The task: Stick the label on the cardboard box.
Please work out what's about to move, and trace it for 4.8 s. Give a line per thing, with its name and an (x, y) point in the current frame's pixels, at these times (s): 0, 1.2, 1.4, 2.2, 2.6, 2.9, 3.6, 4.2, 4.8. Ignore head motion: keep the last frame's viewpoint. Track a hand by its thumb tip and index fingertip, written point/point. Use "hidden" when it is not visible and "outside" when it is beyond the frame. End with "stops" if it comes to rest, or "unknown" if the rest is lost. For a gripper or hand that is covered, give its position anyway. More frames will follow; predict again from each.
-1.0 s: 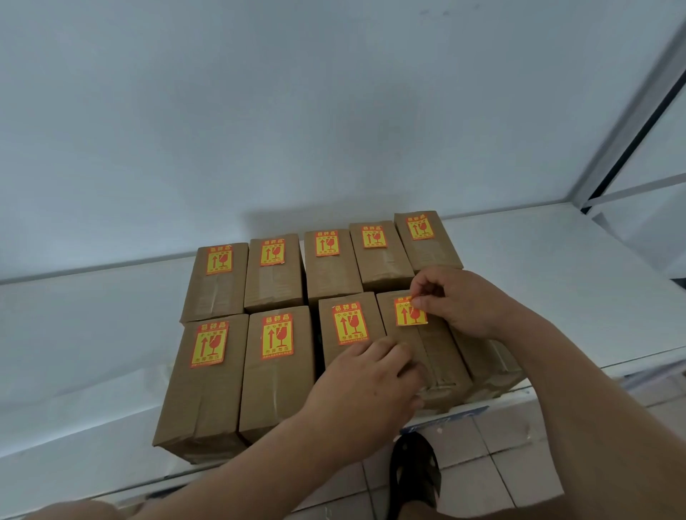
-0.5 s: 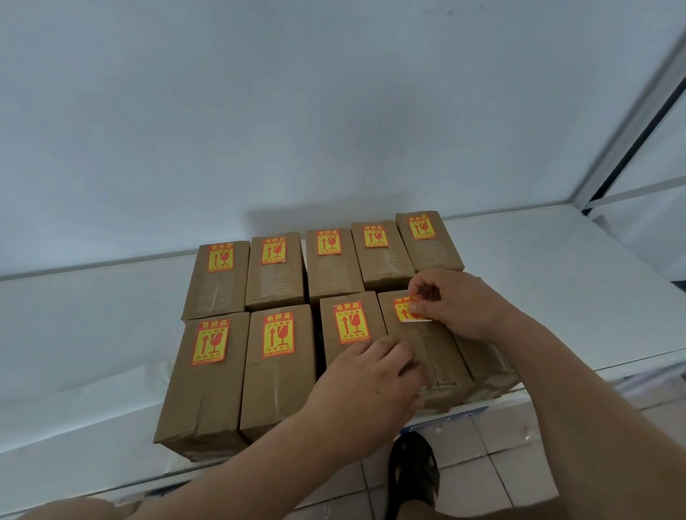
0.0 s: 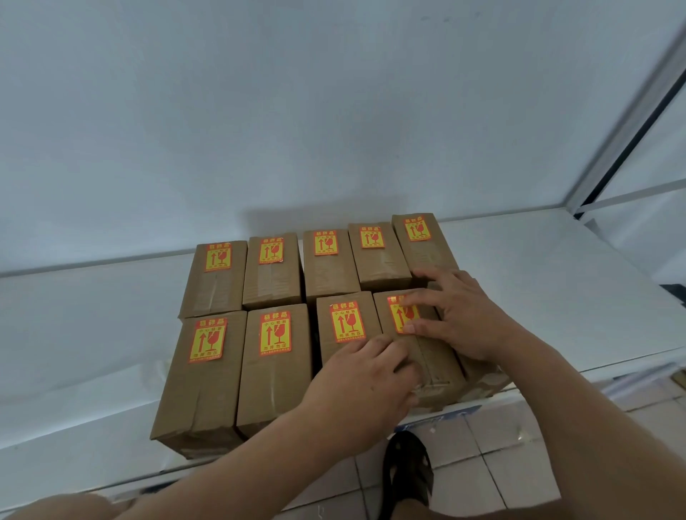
left hand: (420, 390)/(418, 372) (421, 389)/(416, 372) (423, 390)/(419, 371) (412, 396)/(409, 371) (305, 344)/(303, 334) (93, 364)/(83, 374) outside outside outside
right hand: (404, 323)/(395, 298) (407, 326)/(400, 299) (408, 326)/(403, 294) (398, 325)/(377, 297) (341, 286)/(336, 281) (167, 304)/(178, 304) outside outside outside

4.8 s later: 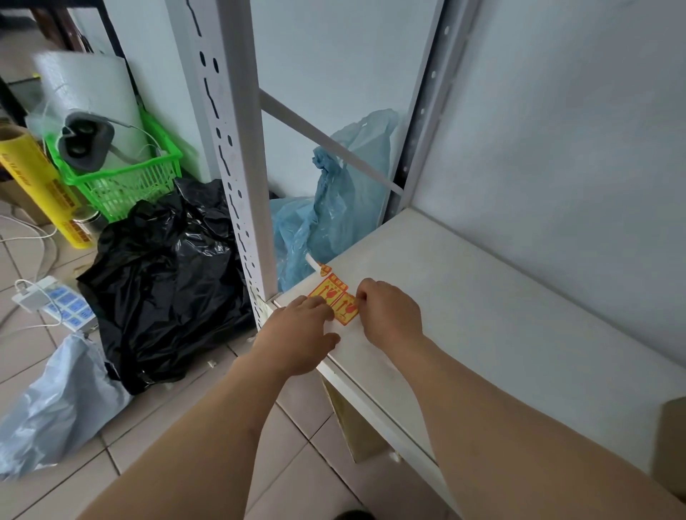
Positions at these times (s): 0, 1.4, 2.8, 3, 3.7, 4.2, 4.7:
yellow and red fragile label: (345, 307) outside hidden hidden outside outside outside
left hand: (342, 330)/(335, 313) outside unknown
right hand: (354, 299)/(360, 287) outside unknown

